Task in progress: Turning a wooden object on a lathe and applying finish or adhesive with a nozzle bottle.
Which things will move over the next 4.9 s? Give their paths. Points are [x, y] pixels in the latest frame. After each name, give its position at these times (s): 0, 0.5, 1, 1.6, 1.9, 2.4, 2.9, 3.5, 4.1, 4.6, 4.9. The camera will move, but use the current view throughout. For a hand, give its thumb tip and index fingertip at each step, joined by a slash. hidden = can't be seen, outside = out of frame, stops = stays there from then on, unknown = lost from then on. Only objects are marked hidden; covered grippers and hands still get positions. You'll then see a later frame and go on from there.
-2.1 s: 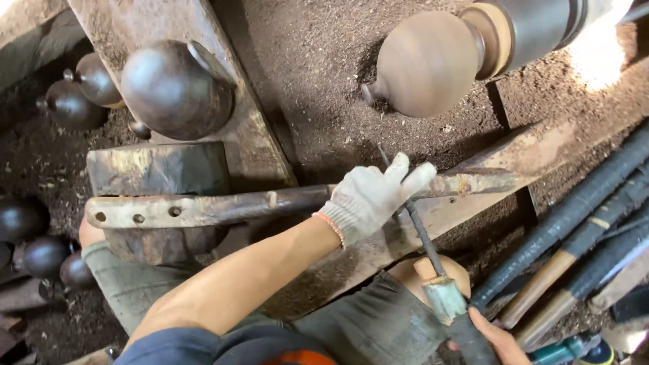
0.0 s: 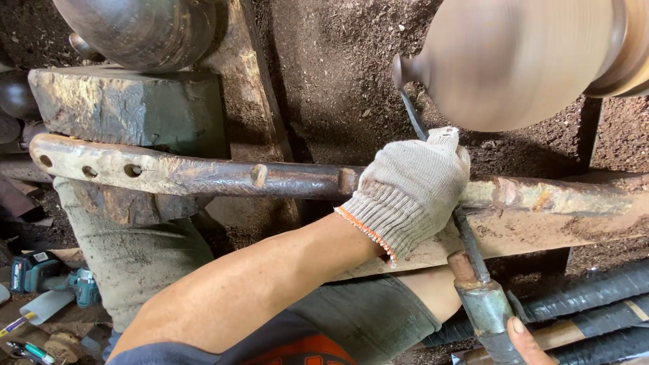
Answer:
long turning chisel with black wrapped handle: [482, 299] [483, 300] [476, 305] [442, 316] [428, 302] [431, 306] [429, 306] [425, 320] [402, 313] stops
left hand: [446, 181]/[443, 170] [449, 181]/[447, 170] [453, 172]/[448, 163] [457, 183]/[436, 176] [419, 212]/[428, 176] [414, 222]/[421, 174] [416, 216]/[424, 178] [454, 179]/[445, 164] [412, 221]/[423, 199] [413, 224]/[428, 188] [408, 226]/[421, 195]

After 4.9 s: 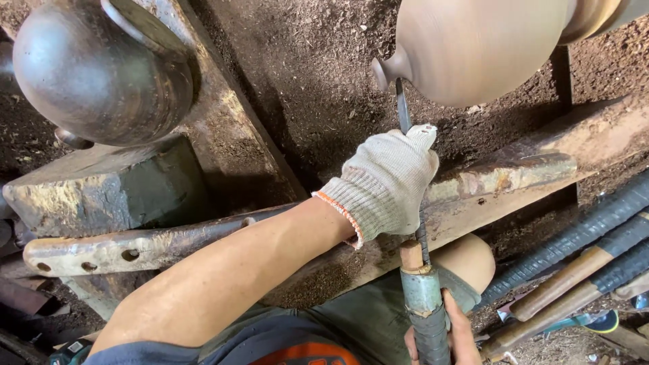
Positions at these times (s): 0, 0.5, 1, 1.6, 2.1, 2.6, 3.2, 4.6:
left hand: [404, 211]/[408, 179] [406, 212]/[406, 181] [406, 209]/[411, 171] [405, 213]/[412, 179] [406, 204]/[416, 176] [404, 208]/[405, 184] [410, 209]/[413, 175] [403, 117]/[393, 63]
right hand: [449, 287]/[417, 341] [447, 292]/[415, 347] [448, 297]/[413, 349] [460, 310]/[414, 326] [458, 315]/[418, 333] [459, 312]/[433, 312] outside/[451, 297] unknown

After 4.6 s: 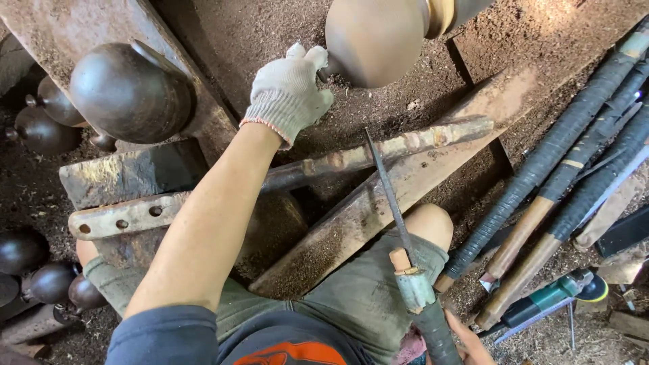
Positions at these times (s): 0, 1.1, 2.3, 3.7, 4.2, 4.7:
long turning chisel with black wrapped handle: hidden [400, 244] [410, 249] [372, 241] [386, 224] [410, 234]
left hand: [327, 94]/[314, 65] [381, 161]/[385, 142] [369, 173]/[368, 150] [365, 180]/[368, 159] [369, 168]/[367, 155] [372, 174]/[370, 157]

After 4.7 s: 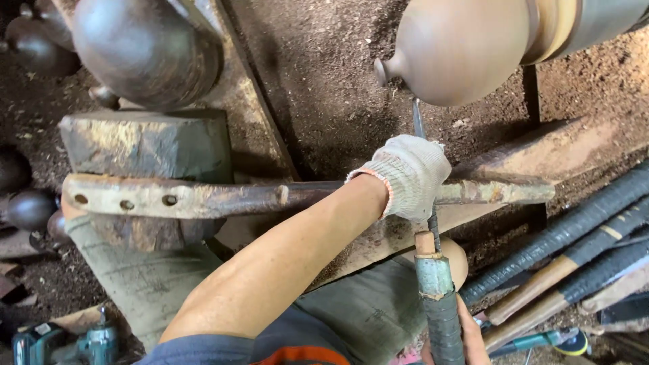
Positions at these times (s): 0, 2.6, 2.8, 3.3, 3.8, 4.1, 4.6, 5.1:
long turning chisel with black wrapped handle: [433, 274] [492, 274] [475, 268] [486, 270] [495, 253] [489, 255] [476, 259] [463, 262]
wooden tool rest bar with three holes: [311, 195] [341, 156] [352, 171] [313, 217] stops
left hand: [417, 208]/[418, 187] [307, 164]/[302, 161] [338, 191]/[335, 153] [454, 188]/[484, 151] [458, 191]/[445, 174] [454, 194]/[444, 169] [452, 200]/[447, 177] [445, 200]/[444, 182]
right hand: [459, 302]/[434, 291] [489, 343]/[512, 290] [481, 339]/[496, 288] [500, 342]/[515, 283] [525, 337]/[528, 256] [512, 333]/[525, 260] [483, 331]/[511, 266] [464, 335]/[494, 273]

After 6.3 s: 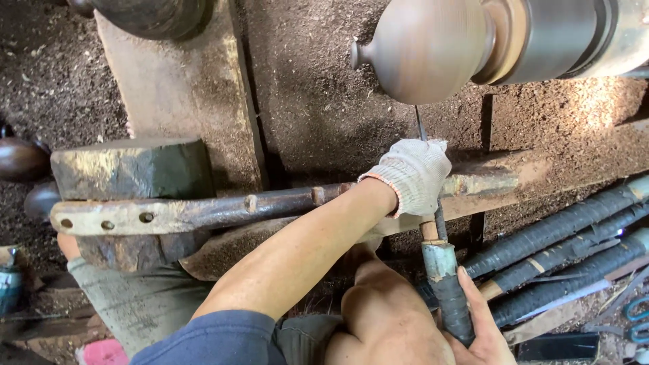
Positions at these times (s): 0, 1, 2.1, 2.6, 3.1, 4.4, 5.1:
long turning chisel with black wrapped handle: [439, 260] [479, 278] [492, 248] [477, 250] [492, 249] [477, 252] [514, 243]
left hand: [428, 206]/[423, 185] [469, 171]/[461, 166] [468, 181]/[458, 162] [462, 185]/[456, 167] [464, 182]/[453, 166] [469, 186]/[459, 167] [466, 170]/[462, 152]
right hand: [434, 331]/[461, 272] [499, 332]/[503, 296] [514, 309]/[509, 284] [480, 332]/[496, 273] [519, 323]/[512, 277] [495, 277]/[478, 295] [548, 326]/[540, 267]

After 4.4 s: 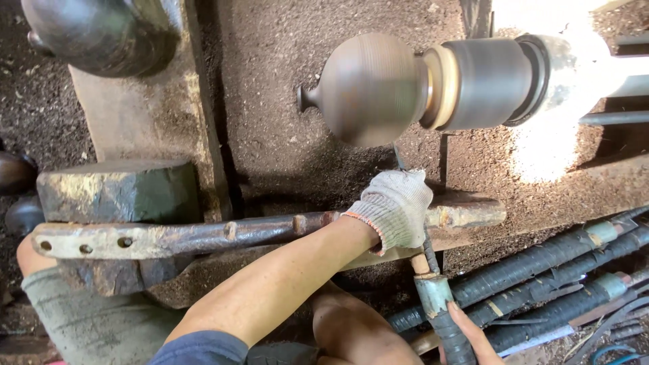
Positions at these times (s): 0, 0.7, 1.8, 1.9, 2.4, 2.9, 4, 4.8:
long turning chisel with black wrapped handle: [433, 293] [464, 289] [451, 286] [449, 286] [443, 287] [447, 286] [430, 319] [409, 302]
left hand: [414, 236]/[408, 215] [414, 219]/[413, 199] [424, 226]/[416, 201] [423, 224]/[416, 200] [418, 228]/[413, 204] [420, 229]/[411, 205] [430, 217]/[427, 205] [409, 227]/[417, 206]
right hand: [458, 313]/[441, 331] outside/[495, 310] outside/[467, 310] [463, 364]/[462, 307] outside/[454, 308] [466, 364]/[463, 312] unknown

